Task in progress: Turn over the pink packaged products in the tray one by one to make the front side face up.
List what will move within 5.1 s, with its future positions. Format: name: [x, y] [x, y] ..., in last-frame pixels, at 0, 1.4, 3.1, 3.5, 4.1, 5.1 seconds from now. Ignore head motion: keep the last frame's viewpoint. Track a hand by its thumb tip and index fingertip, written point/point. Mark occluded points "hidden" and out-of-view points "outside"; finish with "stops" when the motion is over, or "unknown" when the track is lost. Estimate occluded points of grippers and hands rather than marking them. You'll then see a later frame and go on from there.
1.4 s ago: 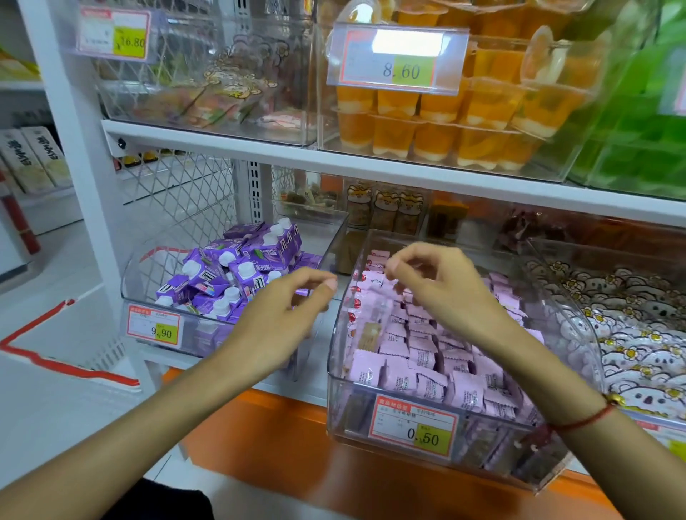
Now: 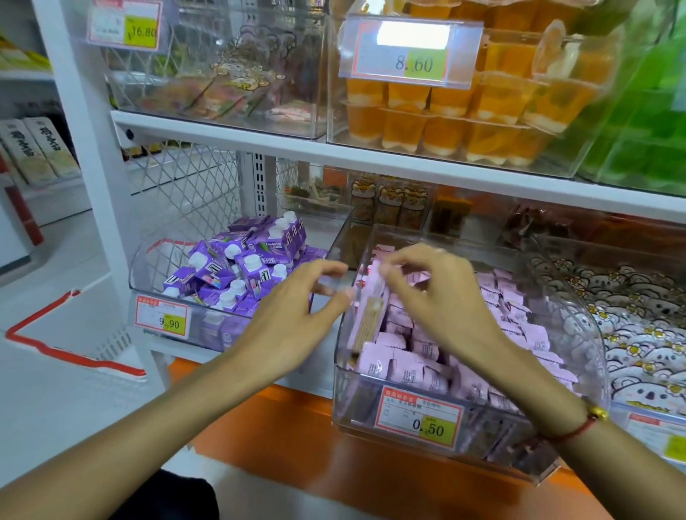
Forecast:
pink snack packet: [370, 308] [345, 264] [371, 357] [371, 357] [371, 357] hidden
pink snack packet: hidden hidden [368, 268] [395, 274] [423, 284] [364, 347]
left hand: [357, 288]/[354, 265] [344, 254]/[340, 218] [323, 228]/[335, 244] [343, 256]/[368, 279] [383, 303]/[381, 282] [346, 331]/[351, 298]
right hand: [381, 263]/[373, 267] [375, 328]/[370, 335] [418, 311]/[416, 341] [417, 272]/[402, 256] [424, 280]/[451, 232] [358, 343]/[352, 325]

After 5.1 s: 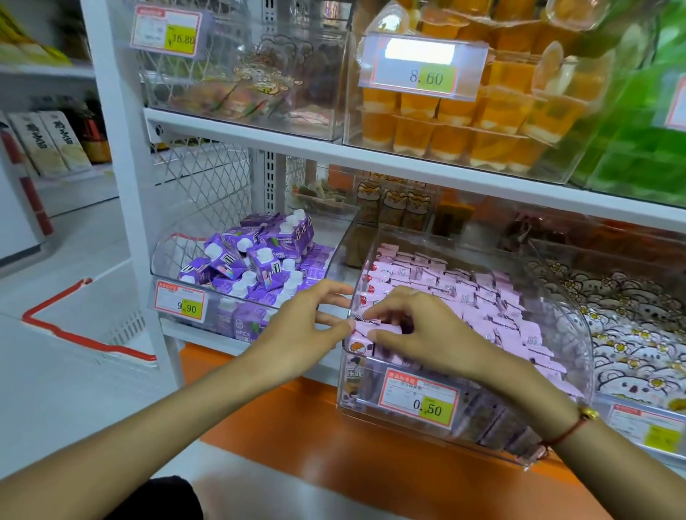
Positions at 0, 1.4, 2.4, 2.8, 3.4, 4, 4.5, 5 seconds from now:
pink snack packet: hidden [415, 339] [418, 277] [418, 298] [391, 284] [404, 330] [405, 354] [397, 349]
left hand: [354, 319]/[359, 288] [433, 365]/[399, 329] [409, 286]/[385, 246] [397, 319]/[400, 277] [395, 296]/[385, 229] [412, 349]/[408, 311] [410, 354]/[413, 344] [396, 298]/[396, 261]
right hand: [365, 331]/[359, 314] [409, 312]/[407, 320] [454, 278]/[454, 268] [449, 274]/[443, 263] [387, 362]/[398, 349] [408, 326]/[399, 324] [397, 342]/[399, 317] [479, 246]/[478, 246]

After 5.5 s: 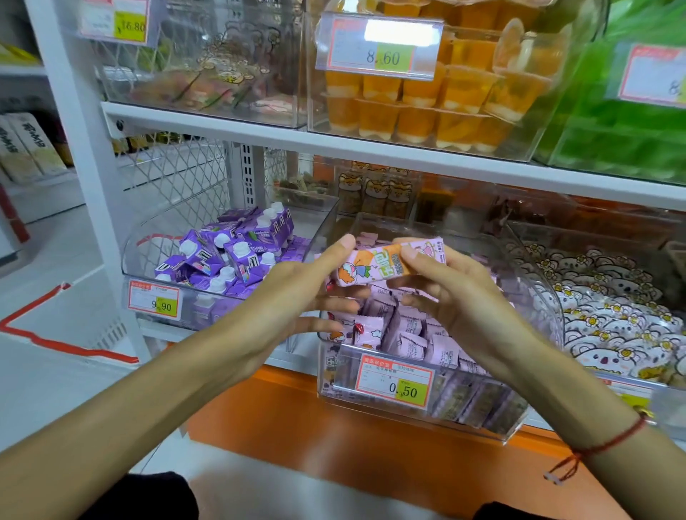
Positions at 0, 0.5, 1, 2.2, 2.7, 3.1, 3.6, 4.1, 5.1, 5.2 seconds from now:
pink snack packet: [388, 262] [362, 269] [375, 310] hidden hidden hidden hidden hidden hidden hidden
pink snack packet: hidden hidden hidden [396, 255] [386, 249] [382, 254] [362, 272] [373, 296] hidden hidden
left hand: [353, 239]/[365, 279] [358, 264]/[352, 231] [382, 315]/[390, 296] [343, 279]/[352, 264] [366, 248]/[365, 274] [355, 241]/[361, 239] [373, 282]/[366, 254] [382, 289]/[390, 281] [337, 289]/[340, 263] [334, 291]/[342, 264]
right hand: [407, 249]/[387, 245] [383, 299]/[385, 282] [399, 311]/[401, 301] [422, 220]/[422, 226] [436, 218]/[408, 228] [431, 220]/[404, 243] [387, 317]/[389, 305] [388, 314]/[385, 306] [372, 286]/[375, 285] [369, 285]/[373, 285]

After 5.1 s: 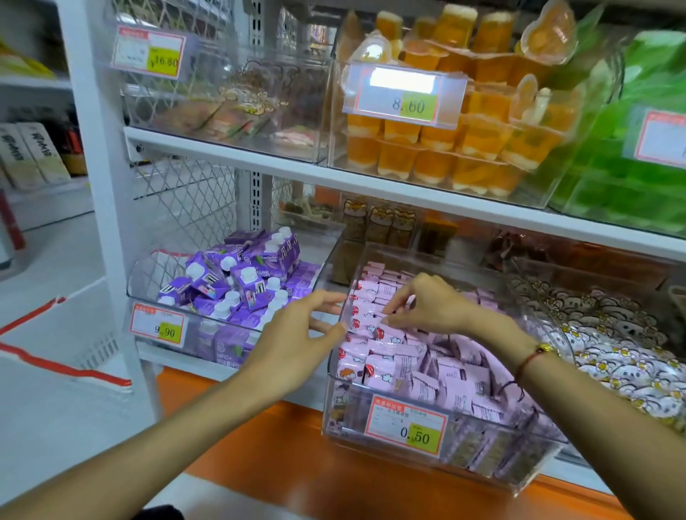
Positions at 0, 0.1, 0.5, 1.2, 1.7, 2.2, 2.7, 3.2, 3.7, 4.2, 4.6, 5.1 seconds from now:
pink snack packet: hidden hidden [418, 266] [378, 302] [438, 277] [390, 314] hidden hidden hidden hidden hidden hidden
pink snack packet: hidden hidden hidden hidden hidden hidden hidden [399, 286] [392, 287] [380, 280] [382, 258] [382, 271]
left hand: [347, 324]/[351, 297] [344, 326]/[354, 298] [346, 313]/[343, 279] [372, 280]/[371, 288] [399, 323]/[406, 326] [356, 313]/[370, 294] [352, 320]/[355, 310] [345, 304]/[344, 285] [380, 297]/[380, 269] [378, 289]/[379, 268] [378, 265]/[379, 241] [379, 278]/[388, 243]
right hand: [381, 319]/[383, 319] [377, 318]/[380, 318] [444, 245]/[442, 243] [374, 318]/[374, 271] [435, 275]/[473, 247] [376, 322]/[381, 304] [391, 300]/[384, 292] [417, 256]/[408, 260] [438, 277]/[425, 288] [413, 271]/[393, 266] [392, 311]/[411, 311] [397, 290]/[393, 297]

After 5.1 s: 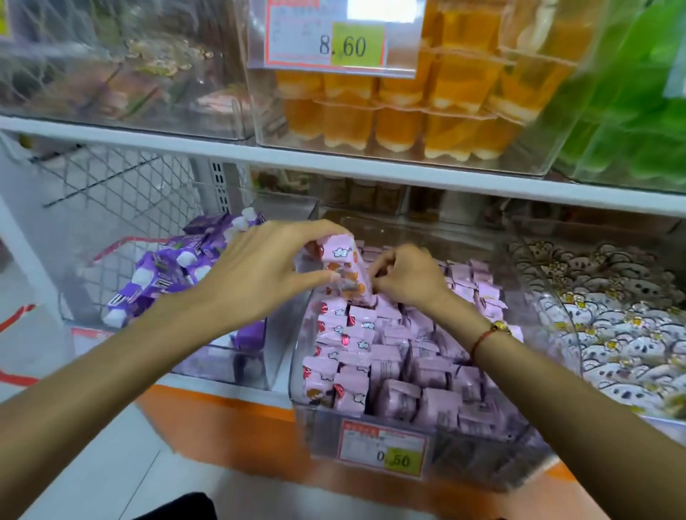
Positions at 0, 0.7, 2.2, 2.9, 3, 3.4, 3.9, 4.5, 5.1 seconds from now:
pink snack packet: hidden hidden [386, 270] [394, 267] [377, 263] [384, 262] [367, 262] hidden hidden
pink snack packet: hidden hidden hidden hidden hidden hidden hidden [377, 248] [351, 264]
left hand: [344, 278]/[352, 232] [371, 272]/[380, 268] [361, 242]/[356, 250] [322, 301]/[319, 266] [321, 301]/[322, 272] [324, 301]/[324, 276] [323, 304]/[324, 276] [321, 299]/[322, 274] [312, 256]/[316, 251]
right hand: [377, 275]/[374, 281] [386, 319]/[376, 288] [431, 243]/[404, 267] [398, 260]/[410, 246] [379, 259]/[389, 248] [380, 261]/[383, 251] [363, 263]/[362, 257] [390, 226]/[396, 222] [396, 242]/[385, 238]

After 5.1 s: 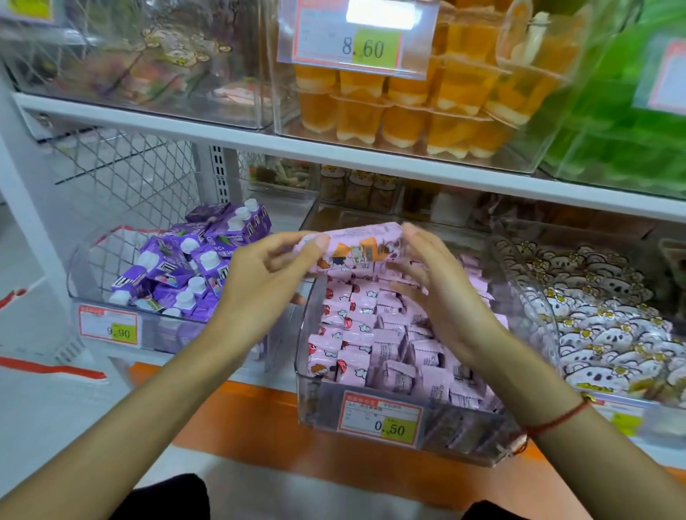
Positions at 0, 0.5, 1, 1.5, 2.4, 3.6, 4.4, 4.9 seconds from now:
pink snack packet: [357, 248] [340, 253] [411, 229] [376, 236] hidden hidden hidden hidden
pink snack packet: hidden hidden hidden hidden hidden [372, 226] [382, 254] [394, 238]
left hand: [323, 238]/[326, 234] [338, 250]/[337, 237] [318, 277]/[313, 248] [317, 279]/[325, 268] [320, 263]/[324, 240] [350, 186]/[355, 193] [356, 222]/[356, 205] [314, 277]/[318, 260]
right hand: [400, 228]/[388, 226] [369, 266]/[365, 244] [401, 244]/[421, 218] [373, 241]/[390, 212] [371, 268]/[364, 248] [383, 262]/[401, 219] [386, 247]/[360, 244] [396, 235]/[412, 222]

